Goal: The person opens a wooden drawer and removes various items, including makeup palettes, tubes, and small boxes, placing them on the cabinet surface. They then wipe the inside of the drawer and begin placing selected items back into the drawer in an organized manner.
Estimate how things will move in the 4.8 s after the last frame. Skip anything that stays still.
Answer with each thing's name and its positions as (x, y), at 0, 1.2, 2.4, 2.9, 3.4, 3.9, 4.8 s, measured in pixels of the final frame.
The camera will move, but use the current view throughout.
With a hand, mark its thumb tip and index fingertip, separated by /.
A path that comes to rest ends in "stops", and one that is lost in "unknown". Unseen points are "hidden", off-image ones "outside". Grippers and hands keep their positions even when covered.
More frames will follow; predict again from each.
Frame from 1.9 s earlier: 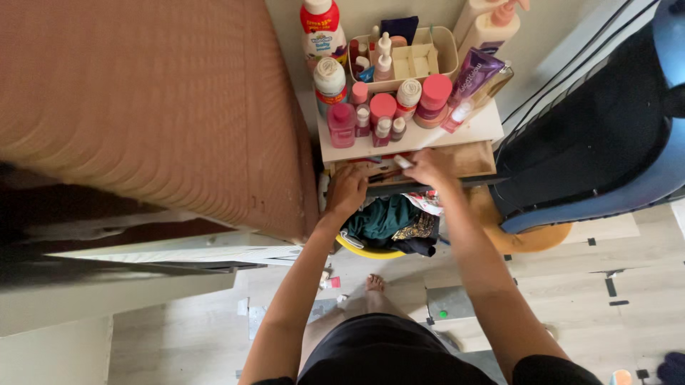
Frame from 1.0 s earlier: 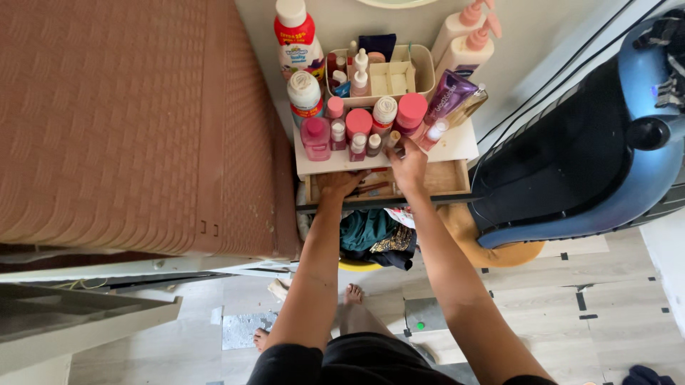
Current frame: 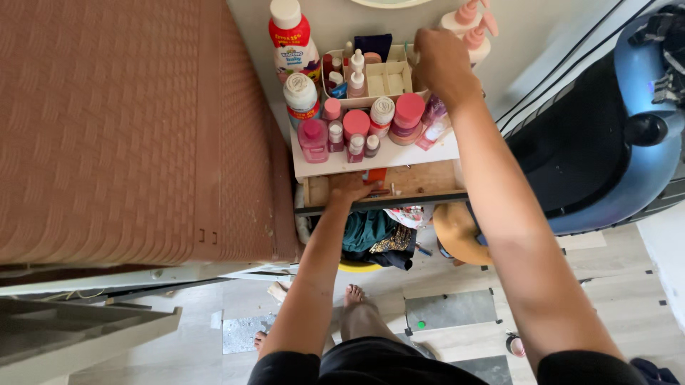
wooden drawer with black front: (385, 186) (385, 186) (393, 186) (390, 186) (390, 187) (394, 184) (392, 174)
small cosmetic tubes: (414, 59) (425, 74) stops
white cosmetic tube: hidden hidden (480, 165) (500, 167) (499, 168) (473, 170) (426, 172)
left hand: (382, 186)/(363, 163) (379, 187)/(376, 183) (314, 197)/(305, 174) (311, 194)/(302, 177) (312, 195)/(307, 176) (313, 187)/(299, 172) (323, 182)/(305, 159)
right hand: (414, 59)/(419, 51) (416, 183)/(422, 176) (482, 175)/(491, 179) (495, 177)/(498, 182) (496, 173)/(497, 180) (406, 185)/(411, 185) (328, 162)/(330, 146)

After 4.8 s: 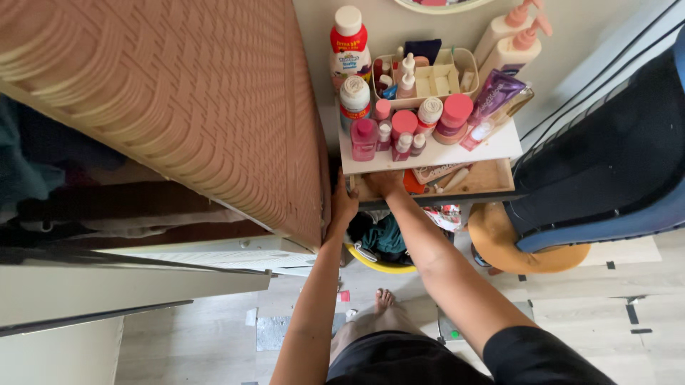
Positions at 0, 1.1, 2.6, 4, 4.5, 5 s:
left hand: (356, 190)/(339, 168) (360, 189)/(342, 166) (356, 182)/(353, 160) (356, 182)/(352, 161) (354, 179)/(349, 160) (360, 168)/(362, 160)
right hand: (362, 171)/(364, 156) (374, 184)/(383, 171) (421, 150)/(407, 133) (416, 151)/(403, 134) (420, 158)/(395, 141) (510, 197)/(508, 194)

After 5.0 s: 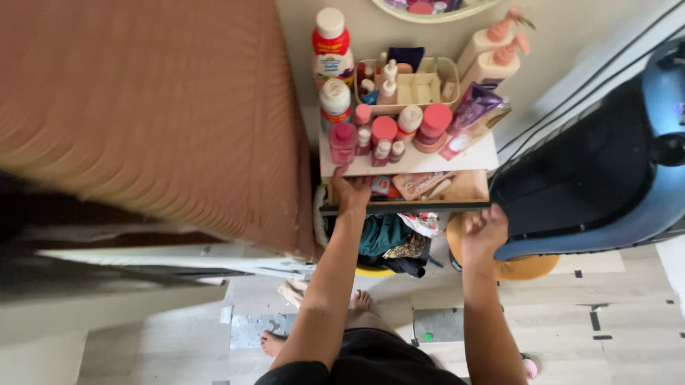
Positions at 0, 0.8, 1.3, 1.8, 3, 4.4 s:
wooden drawer with black front: (410, 190) (407, 197) (405, 204) (404, 203) (410, 202) (414, 221)
pink Complete makeup palette: (422, 183) (422, 183) (422, 183) (422, 183) (422, 183) (452, 223)
white cosmetic tube: (439, 188) (439, 188) (439, 188) (439, 188) (439, 188) (460, 241)
pink and blue sachet: (379, 185) (379, 185) (379, 185) (379, 185) (374, 198) (376, 239)
orange booklet: (392, 190) (392, 190) (392, 190) (392, 190) (392, 190) (407, 232)
left hand: (344, 169)/(346, 161) (334, 169)/(331, 157) (334, 168)/(331, 158) (335, 166)/(332, 159) (358, 197)/(358, 189) (359, 219)/(362, 206)
right hand: (488, 206)/(487, 203) (407, 201)/(402, 198) (404, 210)/(398, 204) (404, 210)/(396, 207) (411, 209)/(407, 207) (420, 259)/(416, 250)

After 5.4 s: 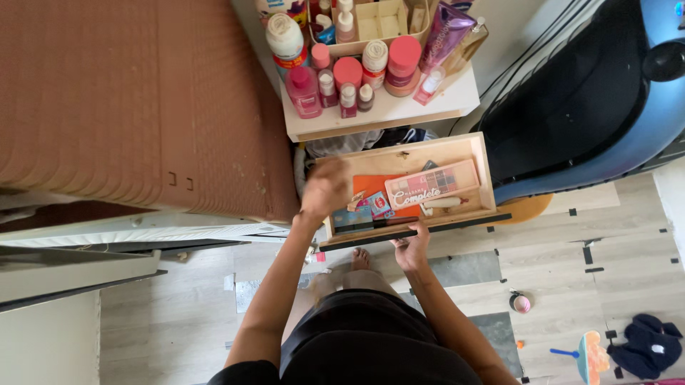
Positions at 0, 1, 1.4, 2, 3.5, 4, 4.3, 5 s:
wooden drawer with black front: (405, 189) (390, 197) (394, 167) (393, 163) (394, 153) (388, 150) stops
pink Complete makeup palette: (431, 185) (408, 191) (408, 159) (406, 160) (402, 140) (414, 131) (400, 141) (405, 137)
white cosmetic tube: (442, 202) (423, 176) (416, 167) (411, 169) hidden hidden hidden hidden
blue card with black stripe: (352, 218) (344, 216) (347, 187) (350, 189) (353, 178) (350, 177) (351, 181) (350, 182)
pink and blue sachet: (375, 204) (368, 207) (371, 177) (373, 178) (376, 164) stops
orange booklet: (377, 194) (369, 190) (370, 161) (369, 162) (368, 146) (360, 146) (361, 150) (355, 149)
left hand: (340, 181)/(341, 171) (325, 211)/(315, 174) (327, 187)/(317, 150) (332, 186)/(317, 150) (336, 178)/(316, 142) (333, 179)/(311, 143) (334, 182)/(313, 149) (334, 183)/(315, 156)
right hand: (413, 224)/(406, 215) (409, 114)/(412, 104) (421, 72)/(432, 61) (415, 67)/(424, 56) (393, 79)/(395, 70) (370, 134)/(367, 128) (385, 116)/(387, 111) (334, 104)/(339, 102)

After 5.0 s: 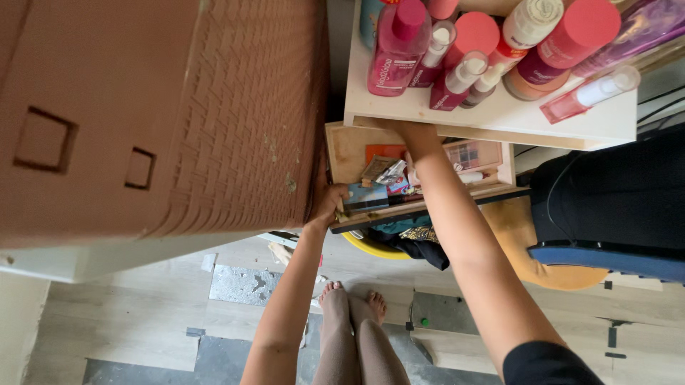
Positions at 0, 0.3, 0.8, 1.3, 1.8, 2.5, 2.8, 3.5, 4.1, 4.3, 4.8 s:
wooden drawer with black front: (420, 171) (425, 174) (441, 212) (452, 276) (376, 341) (270, 360) (163, 347) (18, 259) outside outside outside
pink Complete makeup palette: (458, 161) (462, 166) (482, 222) (516, 303) outside outside outside outside outside outside outside
white cosmetic tube: hidden hidden hidden (508, 297) (431, 333) (330, 380) (234, 374) (78, 300) (31, 298) (13, 298) outside
blue card with black stripe: (366, 197) (369, 201) (380, 244) (387, 304) (299, 379) outside outside outside outside outside outside
pink and blue sachet: (398, 186) (401, 190) (413, 234) hidden hidden hidden hidden hidden hidden hidden hidden
orange booklet: (387, 160) (396, 164) (417, 207) (402, 263) (335, 325) (229, 354) (118, 350) outside outside outside outside
silver foil blister packs: (391, 172) (389, 171) (402, 215) (415, 276) (356, 343) (241, 376) (142, 368) outside outside outside outside
small silver rectangular box: hidden hidden (396, 202) (412, 240) (393, 290) (267, 317) (163, 314) (29, 223) outside outside outside
left hand: (345, 193)/(330, 153) (350, 198)/(343, 170) (357, 238)/(341, 186) (362, 296)/(342, 231) (270, 370)/(246, 290) outside/(126, 347) outside/(7, 339) outside outside outside outside
right hand: (374, 94)/(380, 93) (401, 135)/(389, 119) (493, 213)/(491, 201) (420, 245)/(423, 244) (393, 312)/(403, 305) (398, 342)/(389, 317) (305, 345)/(302, 300) (137, 313)/(165, 252) (54, 292)/(28, 218) (64, 281)/(64, 214) (32, 152)/(8, 74)

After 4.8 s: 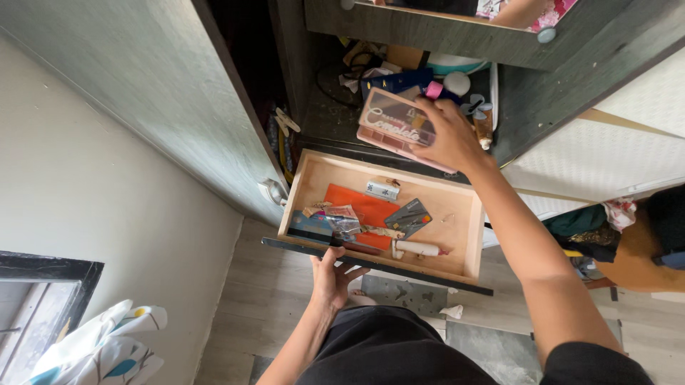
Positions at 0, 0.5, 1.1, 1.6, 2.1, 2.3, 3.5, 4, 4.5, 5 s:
wooden drawer with black front: (382, 217) (379, 213) (381, 215) (384, 211) (393, 206) (392, 211) (392, 228) (377, 235) stops
pink Complete makeup palette: (407, 129) (395, 136) (395, 101) (392, 128) (392, 128) (392, 128) (392, 128) (392, 128) (392, 128) (386, 125)
white cosmetic tube: (418, 248) (416, 246) (417, 248) (417, 241) (441, 247) (438, 248) (423, 257) (411, 263) stops
blue card with black stripe: (310, 227) (309, 222) (312, 221) (317, 223) (325, 221) (326, 226) (326, 220) (326, 236) stops
orange booklet: (363, 214) (361, 211) (363, 212) (350, 202) (359, 203) (358, 206) (359, 210) (358, 225) (357, 225) (432, 113)
silver foil blister packs: (342, 219) (341, 217) (345, 219) (359, 220) (381, 219) (380, 221) (381, 218) (382, 221) (400, 230) (477, 132)
small silver rectangular box: (382, 189) (380, 188) (386, 188) (403, 191) (422, 194) (422, 203) (433, 209) (432, 217) stops
left hand: (341, 248)/(331, 236) (339, 246)/(328, 235) (343, 248)/(329, 235) (348, 250)/(337, 233) (353, 253)/(345, 236) (351, 257)/(349, 244) (344, 262)/(345, 247) (320, 319)/(314, 284) (326, 195)/(324, 181) (362, 148)/(367, 111)
right hand: (414, 154)/(420, 104) (406, 164)/(408, 121) (400, 123)/(399, 88) (379, 242)/(339, 214) (391, 257)/(353, 214) (378, 255)/(347, 211) (381, 244)/(359, 217) (391, 247)/(363, 223) (408, 244)/(380, 231) (467, 145)/(456, 125)

